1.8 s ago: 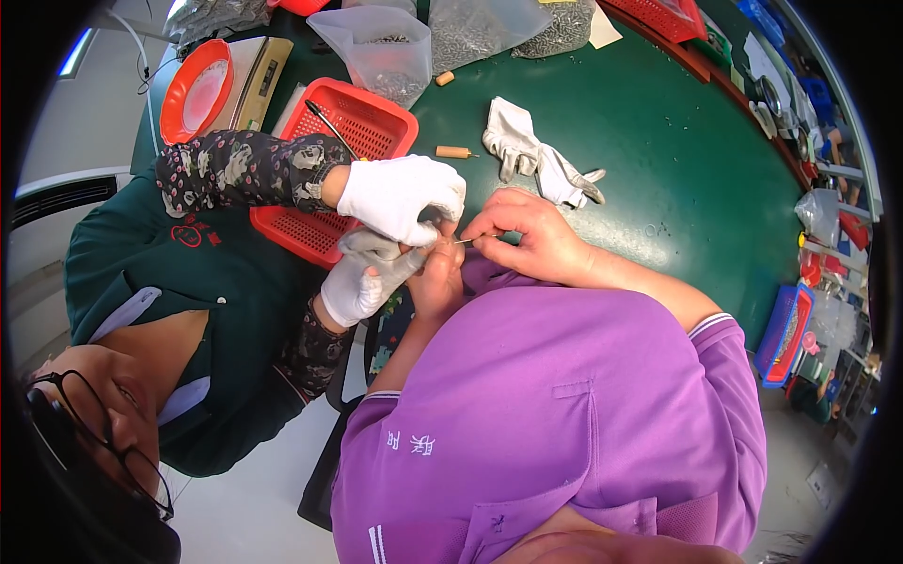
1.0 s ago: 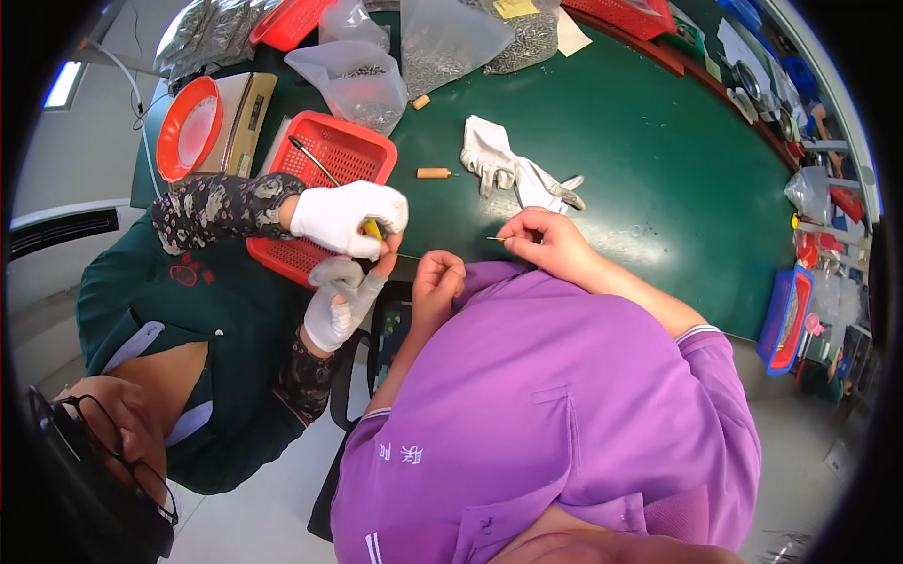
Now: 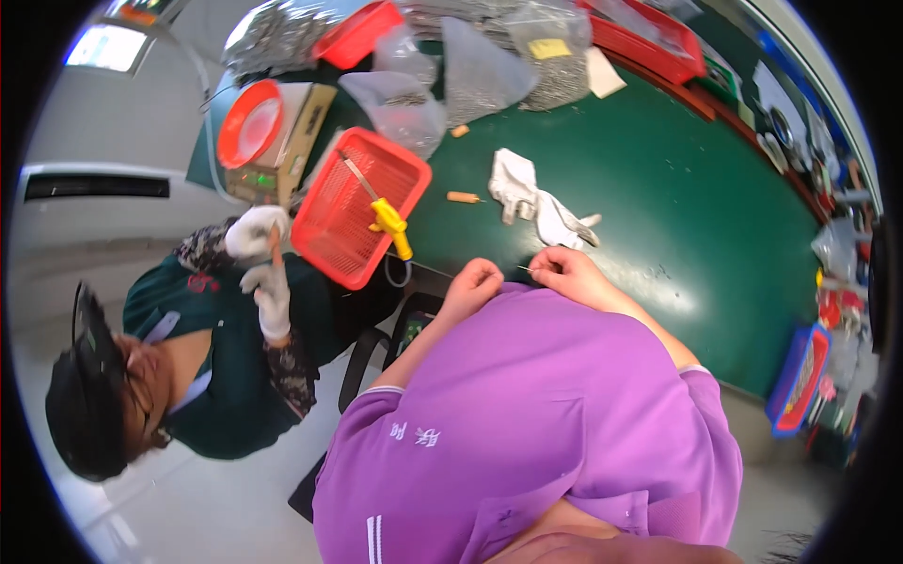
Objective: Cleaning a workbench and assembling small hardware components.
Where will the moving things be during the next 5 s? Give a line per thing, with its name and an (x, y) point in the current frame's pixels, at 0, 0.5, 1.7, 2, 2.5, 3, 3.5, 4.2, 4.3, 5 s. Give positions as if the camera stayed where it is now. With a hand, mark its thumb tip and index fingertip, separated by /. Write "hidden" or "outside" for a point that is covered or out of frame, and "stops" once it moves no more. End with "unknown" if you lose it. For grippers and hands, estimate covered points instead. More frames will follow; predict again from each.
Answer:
thin metal needle: (525, 268) (533, 265) (569, 248) hidden hidden hidden (528, 233) hidden hidden hidden
wooden needle case tube: (463, 197) (463, 197) (463, 197) (463, 197) (463, 197) (475, 201) (502, 226) (492, 230) (474, 222) (467, 223)
small wooden cap: (460, 131) (460, 131) (460, 131) (460, 131) (460, 131) (460, 131) (460, 131) (460, 131) (460, 131) (499, 171)
left hand: (499, 277)/(496, 275) (509, 272)/(507, 271) (508, 272)/(505, 272) (506, 267)/(503, 266) (473, 214)/(471, 187) (472, 206)/(473, 193) (506, 231)/(505, 218) (497, 236)/(492, 222) (484, 227)/(476, 215) (474, 222)/(465, 214)
right hand: (535, 276)/(535, 274) (544, 270)/(542, 269) (563, 247)/(556, 244) (565, 252)/(560, 249) (575, 244)/(571, 251) (560, 247)/(553, 245) (545, 238)/(542, 232) (531, 220)/(525, 204) (526, 197)/(515, 182) (482, 154)/(475, 149)

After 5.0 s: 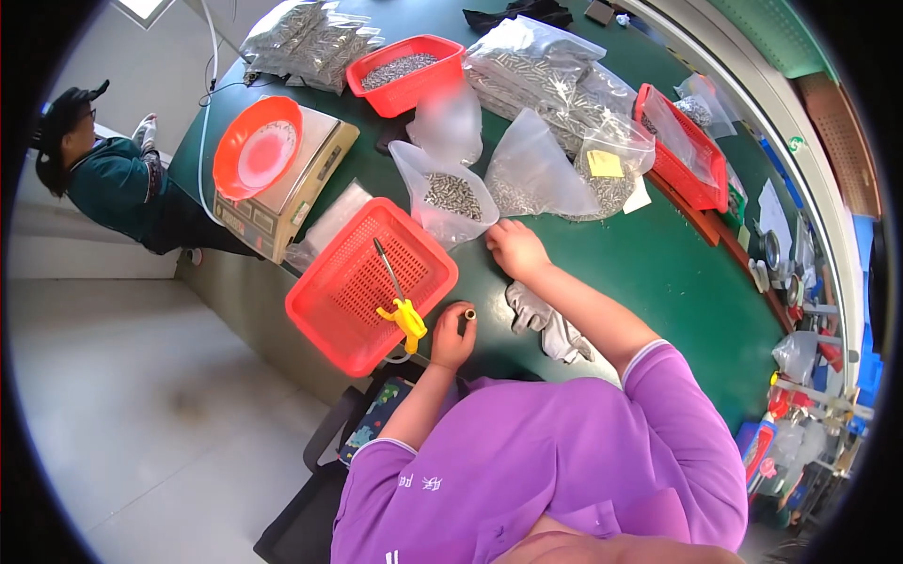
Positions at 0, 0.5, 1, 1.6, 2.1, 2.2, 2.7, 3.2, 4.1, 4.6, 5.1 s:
wooden needle case tube: (467, 317) (534, 351) (572, 385) (572, 396) (548, 399) (547, 396) (541, 393) (546, 395) (532, 391) (530, 397) (471, 322)
small wooden cap: (524, 279) (556, 335) (569, 353) (566, 365) (540, 374) (548, 367) (540, 372) (545, 371) (539, 372) (538, 378) (470, 298)
pair of white work gloves: (545, 319) (545, 319) (545, 319) (545, 319) (545, 319) (545, 319) (545, 319) (545, 319) (545, 319) (545, 319) (533, 298)
left hand: (473, 318)/(466, 307) (513, 340)/(512, 325) (537, 359)/(540, 343) (531, 367)/(535, 356) (521, 373)/(525, 358) (517, 368)/(519, 354) (505, 365)/(507, 349) (511, 368)/(513, 352) (507, 372)/(507, 359) (510, 380)/(510, 366) (462, 312)/(456, 304)
right hand: (500, 248)/(494, 240) (550, 344)/(555, 326) (563, 362)/(569, 343) (559, 373)/(563, 356) (543, 377)/(546, 365) (542, 384)/(547, 357) (538, 380)/(541, 361) (538, 381)/(544, 364) (537, 388)/(541, 369) (532, 389)/(533, 374) (544, 325)/(524, 305)

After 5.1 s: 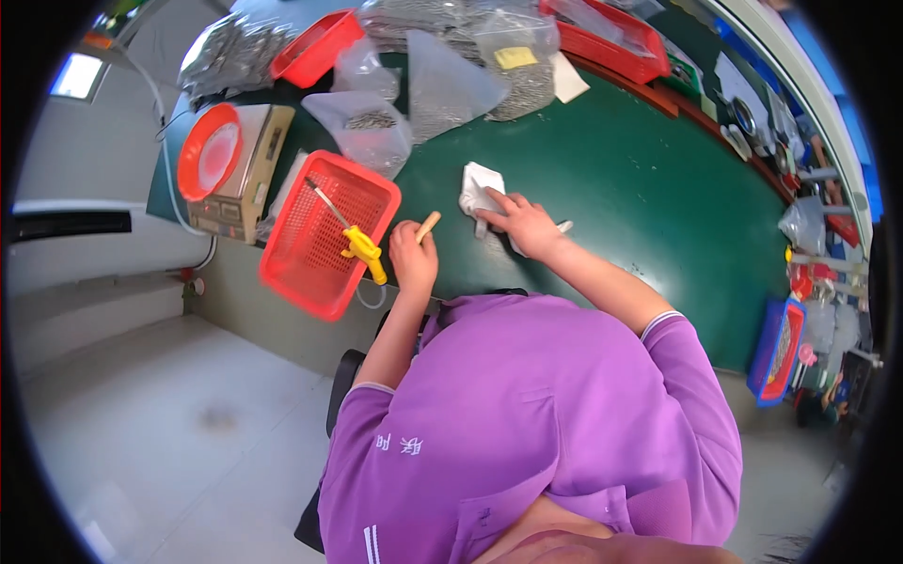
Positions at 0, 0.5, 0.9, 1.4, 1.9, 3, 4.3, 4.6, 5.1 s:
wooden needle case tube: (423, 230) (416, 223) (419, 214) (421, 207) (427, 238) hidden hidden hidden hidden
pair of white work gloves: (490, 202) (502, 194) (557, 223) (635, 392) (481, 163) (505, 128) (492, 139) (479, 150) (518, 144)
left hand: (429, 235)/(420, 228) (418, 231)/(408, 221) (418, 225)/(423, 200) (421, 213)/(423, 182) (428, 245)/(430, 223) (426, 260)/(434, 244) stops
right hand: (511, 228)/(486, 213) (510, 194)/(498, 178) (546, 244)/(541, 219) (640, 392)/(655, 389) (469, 210)/(455, 194) (500, 144)/(501, 136) (474, 169)/(469, 165) (469, 184)/(462, 174) (501, 155)/(502, 141)

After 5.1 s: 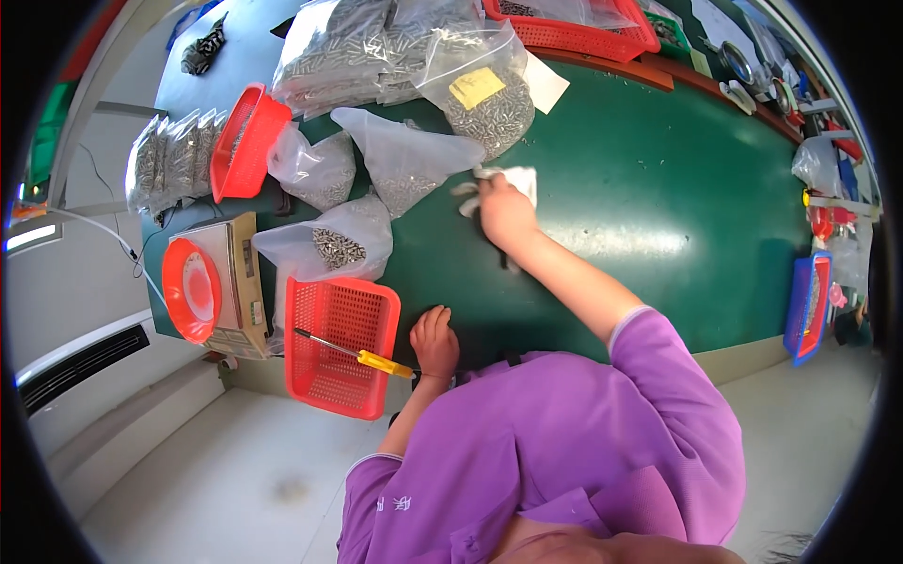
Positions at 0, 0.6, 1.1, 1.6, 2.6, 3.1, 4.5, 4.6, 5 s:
pair of white work gloves: (504, 193) (469, 229) (396, 170) (405, 158) (450, 235) (488, 239) (480, 226) (505, 225) (469, 217)
right hand: (486, 201)/(483, 181) (457, 238)/(463, 238) (369, 195)/(372, 194) (378, 186)/(381, 183) (448, 236)/(442, 221) (472, 207)/(460, 190) (452, 213)/(441, 191) (472, 209)/(469, 193) (445, 242)/(429, 220)

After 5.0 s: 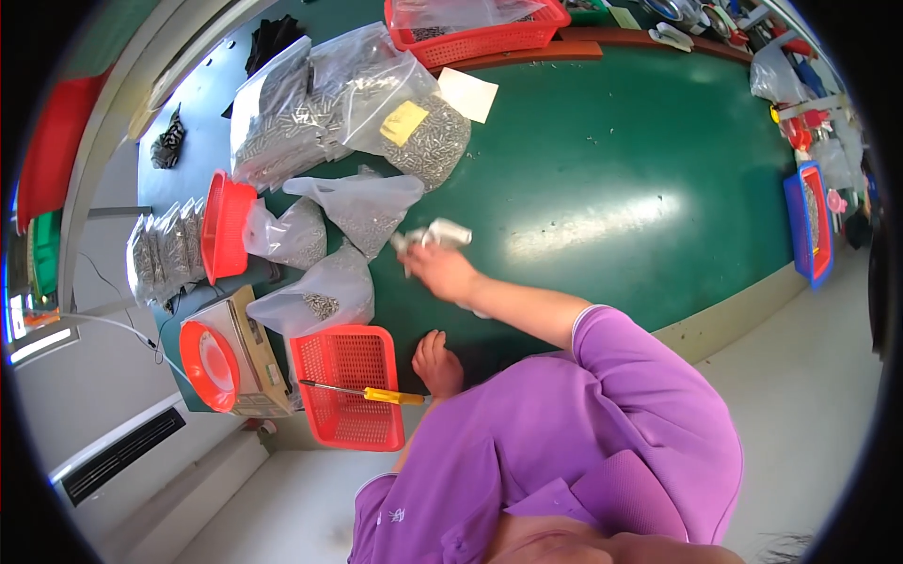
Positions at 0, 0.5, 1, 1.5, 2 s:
pair of white work gloves: (439, 243) (505, 181) (500, 179) (549, 222) (516, 188)
right hand: (423, 271)/(403, 255) (484, 152)/(484, 138) (470, 191)/(459, 188) (519, 250)/(503, 230) (489, 201)/(484, 181)

